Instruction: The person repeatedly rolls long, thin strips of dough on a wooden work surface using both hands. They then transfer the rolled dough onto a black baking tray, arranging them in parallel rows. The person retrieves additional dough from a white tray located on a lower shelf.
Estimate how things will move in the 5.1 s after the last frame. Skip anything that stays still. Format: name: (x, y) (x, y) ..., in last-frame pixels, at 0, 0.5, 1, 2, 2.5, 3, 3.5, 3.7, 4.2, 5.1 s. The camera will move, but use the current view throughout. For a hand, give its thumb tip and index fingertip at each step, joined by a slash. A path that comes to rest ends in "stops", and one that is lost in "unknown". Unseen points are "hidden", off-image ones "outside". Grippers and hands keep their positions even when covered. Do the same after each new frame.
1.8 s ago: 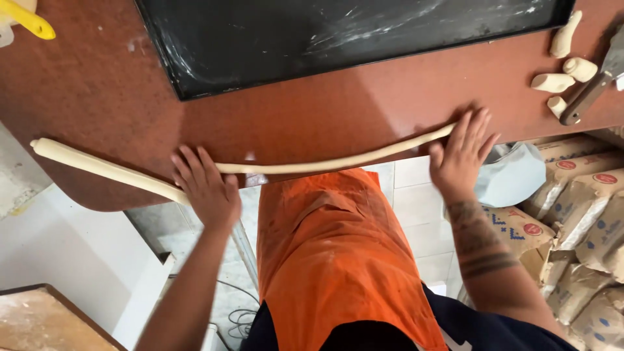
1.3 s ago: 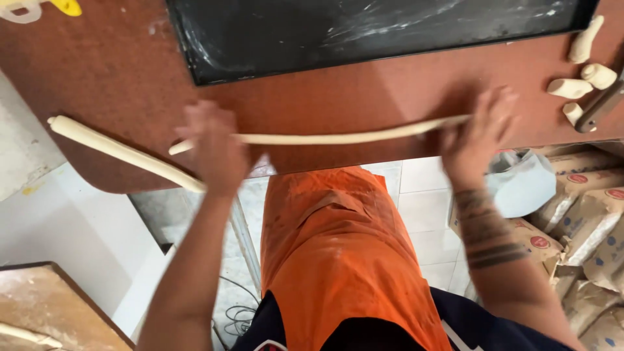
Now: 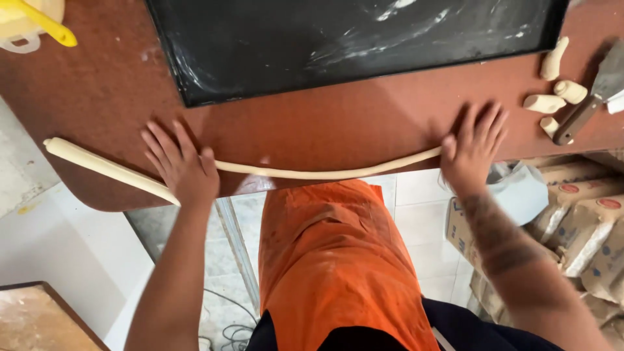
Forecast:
long dough strip: (327, 175) (332, 169) (336, 156) outside outside outside outside outside outside outside
left hand: (204, 149)/(170, 124) (200, 142)/(166, 120) (221, 179)/(212, 167) outside outside outside outside outside outside outside
right hand: (446, 140)/(470, 108) (456, 133)/(483, 101) (438, 154)/(449, 139) unknown

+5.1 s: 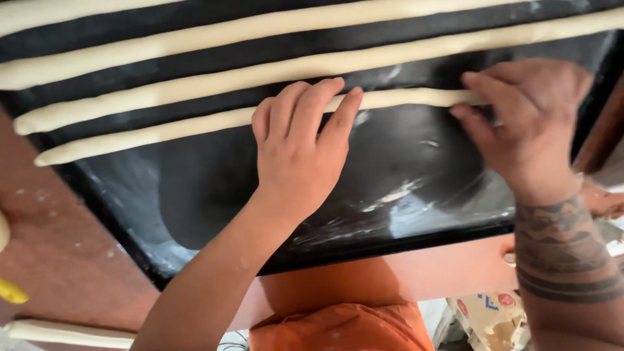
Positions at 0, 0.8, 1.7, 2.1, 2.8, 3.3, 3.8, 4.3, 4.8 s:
long dough strip: (336, 103) (404, 93) (455, 76) (455, 77) (334, 99) (312, 105) (328, 107) (281, 172) (272, 232)
left hand: (343, 91)/(358, 95) (452, 73)/(477, 74) (517, 51)/(523, 65) (495, 58)/(540, 40) (416, 135)/(431, 91) (376, 143)/(368, 88) (445, 157)/(472, 104) (308, 169)/(270, 122) (211, 179)/(140, 154)
right hand: (454, 97)/(468, 77) (599, 60)/(609, 40) (615, 49)/(618, 39) (617, 57)/outside (436, 147)/(472, 73) (552, 86)/(623, 37) (513, 98)/(584, 47) (443, 198)/(486, 144) (433, 269)/(445, 237)

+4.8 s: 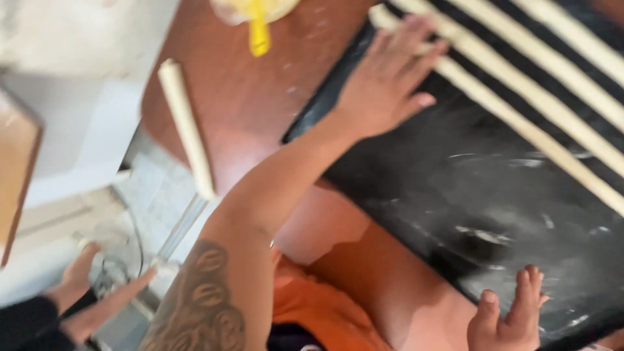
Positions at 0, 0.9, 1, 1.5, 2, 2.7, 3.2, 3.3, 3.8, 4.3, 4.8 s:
long dough strip: (527, 130) (362, 66) (362, 66) hidden hidden hidden hidden hidden hidden hidden hidden
long dough strip: (187, 129) (201, 138) (198, 136) (135, 246) (312, 249) (335, 250) (322, 248) (323, 250) (333, 240) (338, 231) (343, 216)
left hand: (436, 99)/(443, 45) (169, 84)/(171, 93) (171, 124)/(168, 110) outside/(27, 265) (234, 212)/(241, 202) (199, 164)/(193, 155) (249, 215)/(263, 187) (294, 253)/(314, 230) (282, 212)/(283, 162) (236, 158)/(236, 112) (214, 124)/(203, 76)
right hand: (492, 293)/(524, 276) (185, 206)/(207, 191) (185, 197)/(205, 177) (156, 264)/(165, 254) (350, 315)/(365, 307) outside (383, 327)/(409, 324) (335, 284)/(366, 267) (383, 283)/(435, 285) (457, 332)/(508, 348) (462, 335)/outside

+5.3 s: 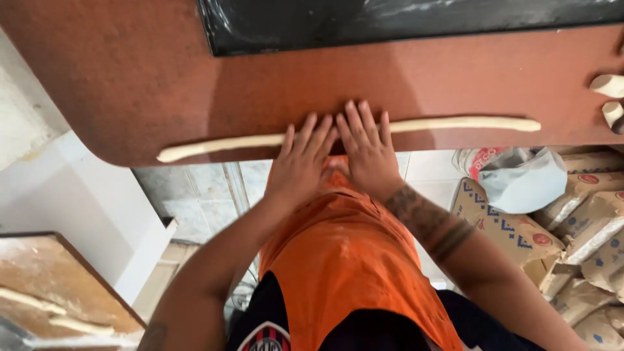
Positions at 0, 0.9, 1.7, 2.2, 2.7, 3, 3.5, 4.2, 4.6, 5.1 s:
long dough strip: (349, 131) (347, 130) (367, 86) (433, 138) (396, 213) (396, 213) (396, 213) (396, 213) (396, 213) (214, 228)
metal scraper with wooden handle: outside outside outside outside outside (574, 171) (573, 139) outside stops
short dough end piece: hidden hidden hidden hidden hidden hidden (565, 137) (506, 106) outside hidden
left hand: (338, 164)/(336, 128) (219, 165)/(189, 129) (141, 117)/(93, 90) (163, 137)/(127, 112) (249, 178)/(223, 157) (251, 182)/(230, 165) (242, 195)/(221, 183) (247, 204)/(227, 190) (240, 210)/(225, 196) (222, 154)/(193, 127)
right hand: (325, 164)/(337, 115) (442, 135)/(481, 98) (538, 82)/(604, 47) (586, 87)/outside outside (579, 167)/(557, 150) (562, 153)/(599, 144) (505, 119)/(526, 95) (615, 105)/outside (288, 159)/(285, 119)

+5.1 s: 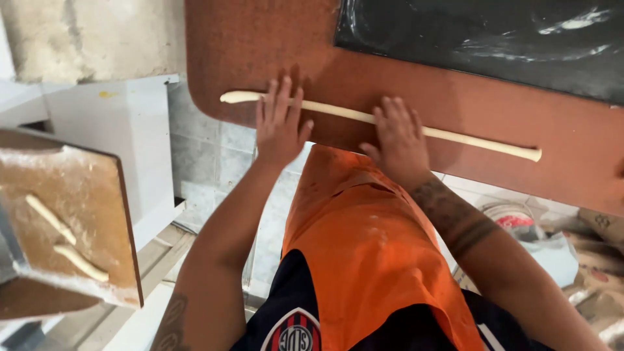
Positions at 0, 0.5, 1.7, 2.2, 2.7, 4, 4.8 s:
long dough strip: (375, 120) (341, 56) (483, 26) outside outside outside outside
left hand: (313, 119)/(302, 88) (266, 71)/(253, 32) (281, 103)/(280, 90) outside outside outside outside
right hand: (361, 144)/(376, 107) (376, 100)/(417, 66) (506, 152)/(519, 132) unknown

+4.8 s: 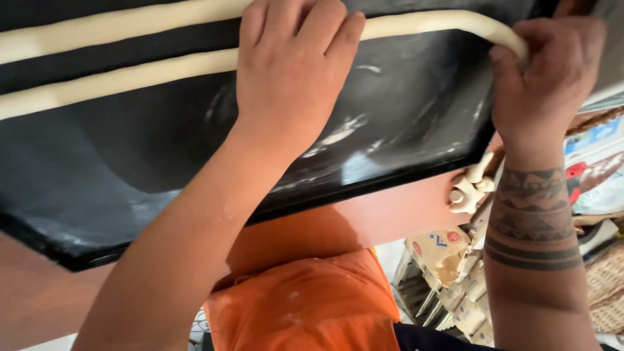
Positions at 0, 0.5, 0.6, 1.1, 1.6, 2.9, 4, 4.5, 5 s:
long dough strip: (236, 59) (290, 45) (296, 42) (323, 33) (259, 50) (267, 58) (255, 175) (255, 175) hidden
left hand: (331, 14)/(351, 26) (363, 3)/(393, 19) (383, 7)/(407, 21) outside/(416, 0) (377, 88)/(378, 31) (340, 180)/(355, 153) (195, 316)/(183, 304) unknown
right hand: (499, 46)/(525, 30) (544, 23)/(544, 1) (563, 11)/outside (551, 25)/outside (391, 116)/(417, 25) (451, 23)/outside (313, 290)/(306, 267) (297, 343)/(303, 323) (300, 340)/(297, 332)

